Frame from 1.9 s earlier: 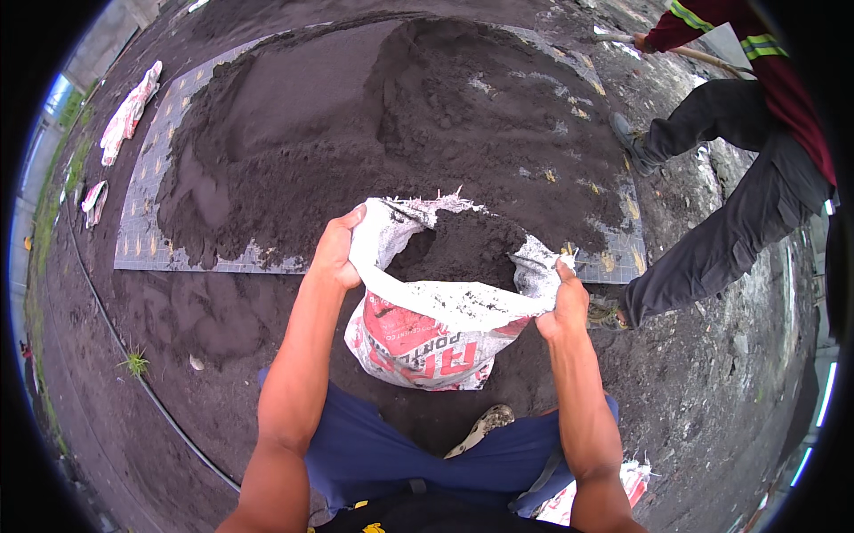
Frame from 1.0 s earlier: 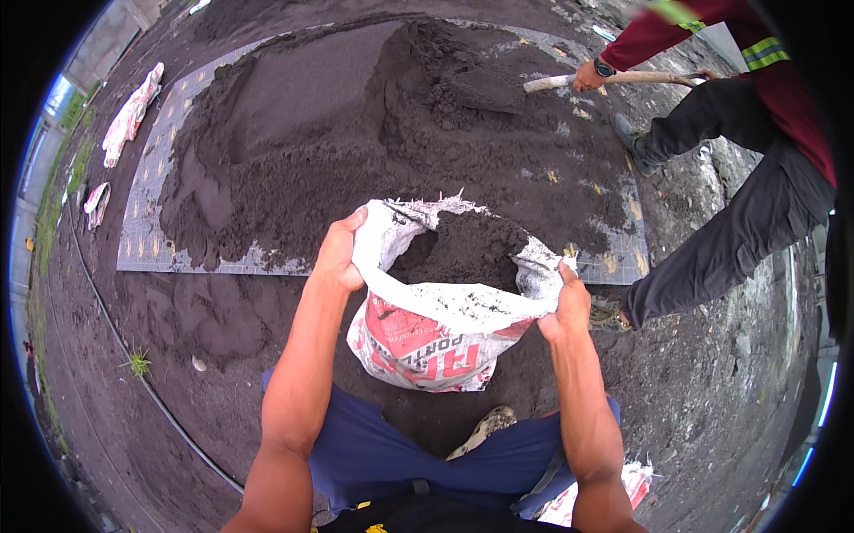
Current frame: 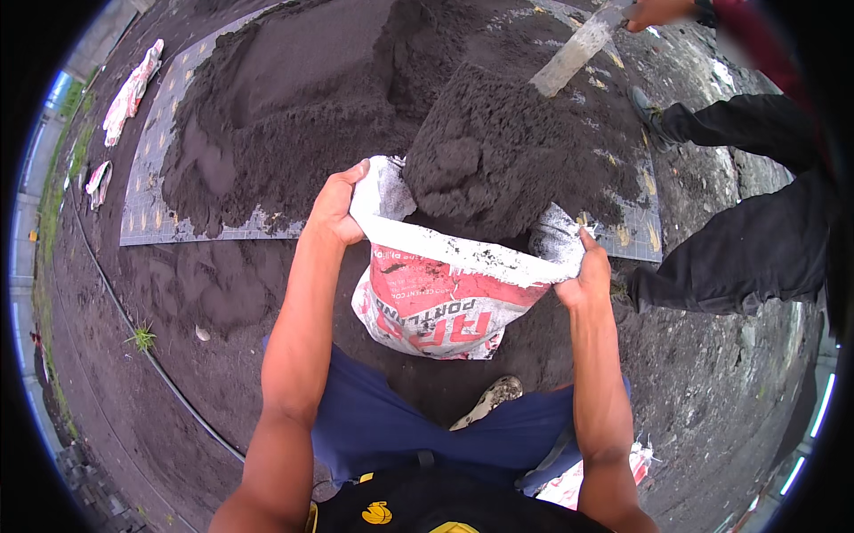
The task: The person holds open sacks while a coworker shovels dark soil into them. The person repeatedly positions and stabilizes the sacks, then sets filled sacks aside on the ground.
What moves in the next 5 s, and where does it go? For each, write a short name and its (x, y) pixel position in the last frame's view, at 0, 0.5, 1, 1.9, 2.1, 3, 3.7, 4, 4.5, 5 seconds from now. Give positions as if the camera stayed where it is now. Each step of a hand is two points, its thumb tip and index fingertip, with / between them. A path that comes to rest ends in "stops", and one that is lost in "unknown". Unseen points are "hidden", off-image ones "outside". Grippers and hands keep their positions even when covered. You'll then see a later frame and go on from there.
white and red woven sack with frayed rim: (451, 270) (456, 261) (456, 261) (461, 251) (460, 252) (457, 253) (457, 262) (458, 263) (458, 266) (449, 351)
left hand: (367, 161)/(389, 164) (376, 162)/(396, 161) (376, 164)/(397, 163) (377, 165)/(397, 164) (378, 163)/(397, 163) (379, 163)/(398, 162) (378, 164)/(398, 165) (382, 167)/(402, 165) (392, 172)/(403, 178) (342, 367)/(340, 372)
right hand: (581, 231)/(565, 222) (574, 222)/(560, 214) (570, 220)/(557, 212) (569, 220)/(556, 212) (570, 221)/(557, 213) (572, 220)/(558, 212) (565, 221)/(553, 214) (565, 221)/(551, 214) (560, 219)/(543, 215) (565, 367)/(546, 364)

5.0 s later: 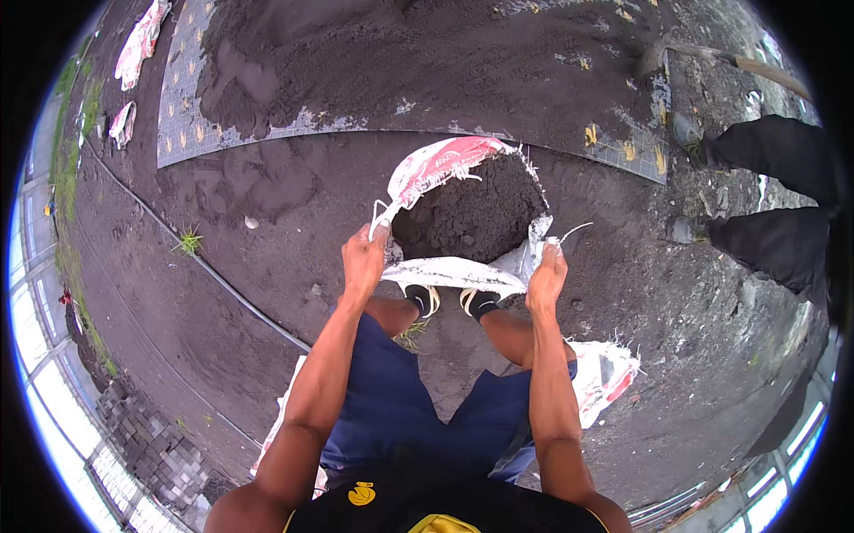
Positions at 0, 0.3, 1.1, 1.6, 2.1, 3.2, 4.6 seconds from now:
white and red woven sack with frayed rim: (464, 217) (451, 247) (470, 243) (479, 227) (477, 220) (332, 383) (332, 383)
white and red woven sack with folded rim: (598, 378) (598, 378) (598, 378) (598, 378) (598, 378) (598, 378) (566, 377)
left hand: (384, 225)/(382, 230) (367, 266)/(358, 257) (389, 253)/(380, 256) (409, 249)/(407, 249) (380, 261)/(391, 256) (387, 444)/(394, 446) (522, 476)/(518, 475)
right hand: (553, 243)/(540, 239) (533, 280)/(526, 281) (548, 292)/(561, 291) (541, 254)/(541, 261) (534, 247)/(541, 249) (270, 413)/(271, 403) (555, 434)/(553, 435)

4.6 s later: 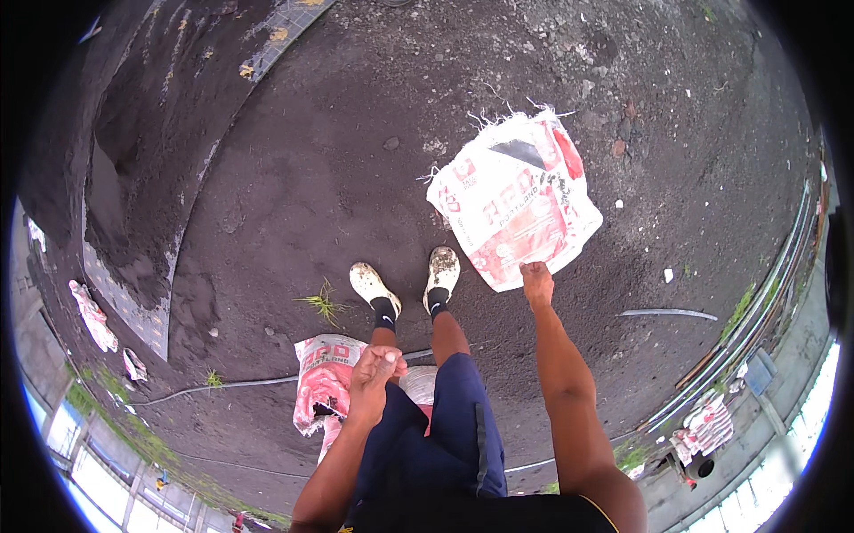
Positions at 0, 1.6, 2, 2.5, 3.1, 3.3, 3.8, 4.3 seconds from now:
white and red woven sack with folded rim: (515, 200) (339, 168) (203, 224) (185, 252) (152, 308) (148, 284) (174, 287) (143, 342)
left hand: (385, 354)/(390, 355) (232, 357)/(227, 316) (161, 448)/(155, 413) (146, 431)/(138, 420) (174, 460)/(185, 453) (125, 419)/(123, 433) (96, 425)/(92, 412) (94, 458)/(90, 438)
right hand: (521, 265)/(528, 268) (329, 443)/(323, 421) (140, 437)/(140, 416) (128, 254)/(132, 252) (61, 346)/(59, 353) (59, 355)/(58, 364) (52, 276)/(54, 274) (46, 291)/(70, 271)

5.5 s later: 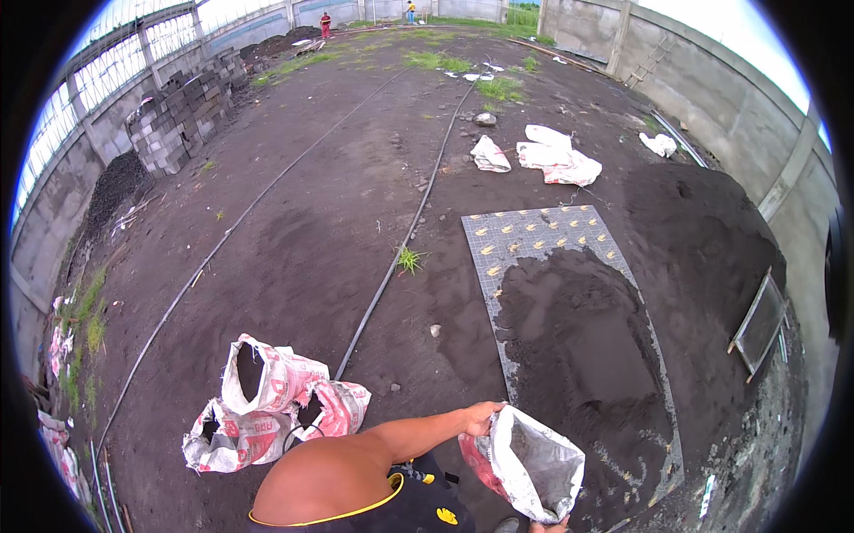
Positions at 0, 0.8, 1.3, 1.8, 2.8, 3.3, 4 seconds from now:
white and red woven sack with folded rim: (526, 462) (522, 445) (510, 445) (520, 443) stops
left hand: (507, 404)/(515, 417) (511, 404)/(505, 412) (513, 409)/(511, 413) (544, 400)/(547, 407) (549, 406)/(550, 411) stops
right hand: (571, 503)/(560, 495) (561, 452)/(548, 448) (529, 481)/(520, 475) (544, 478)/(541, 470) stops

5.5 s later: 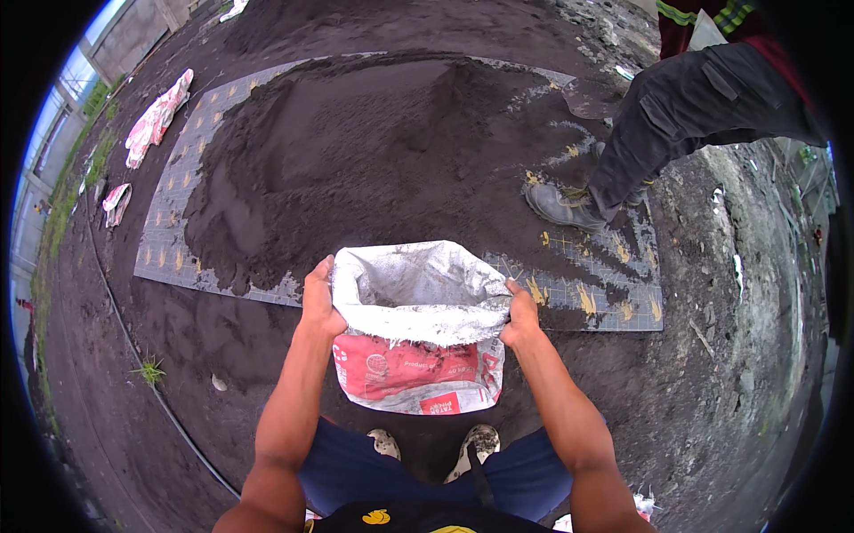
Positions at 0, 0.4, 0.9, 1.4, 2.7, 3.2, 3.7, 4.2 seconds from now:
white and red woven sack with folded rim: (420, 326) (420, 328) (415, 326) (420, 322) (390, 342) (413, 333) (409, 314) (417, 310)
left hand: (332, 257)/(354, 256) (338, 253)/(356, 253) (337, 253)/(355, 249) (338, 237)/(356, 237) (296, 286)/(319, 282) (335, 276)/(354, 277) (308, 244)/(327, 240) (336, 232)/(351, 231)
right hand: (506, 280)/(489, 280) (506, 278)/(488, 280) (504, 272)/(486, 273) (509, 272)/(492, 271) (479, 320)/(468, 326) (498, 288)/(480, 293) (519, 267)/(501, 266) (521, 273)/(502, 269)

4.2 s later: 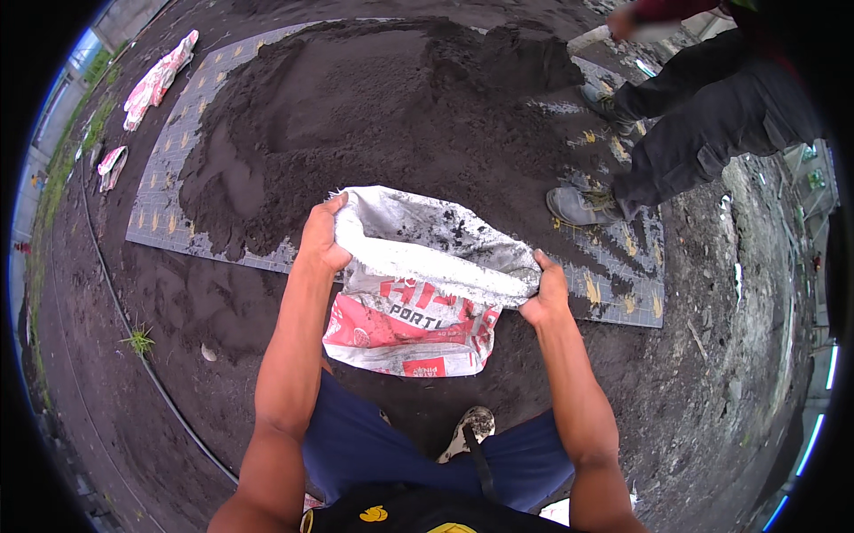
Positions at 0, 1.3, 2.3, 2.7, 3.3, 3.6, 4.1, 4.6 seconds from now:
white and red woven sack with folded rim: (424, 282) (419, 295) (418, 293) (419, 293) (417, 292) (414, 304) (415, 303) (421, 295)
left hand: (343, 194)/(359, 194) (353, 236)/(364, 239) (335, 222)/(360, 222) (341, 222)/(367, 222) (338, 217)/(367, 218) (326, 218)/(352, 217) (329, 228)/(355, 227) (340, 222)/(366, 219)
right hand: (535, 252)/(515, 246) (516, 269)/(497, 269) (509, 275)/(493, 276) (508, 267)/(489, 267) (510, 260)/(490, 261) stops

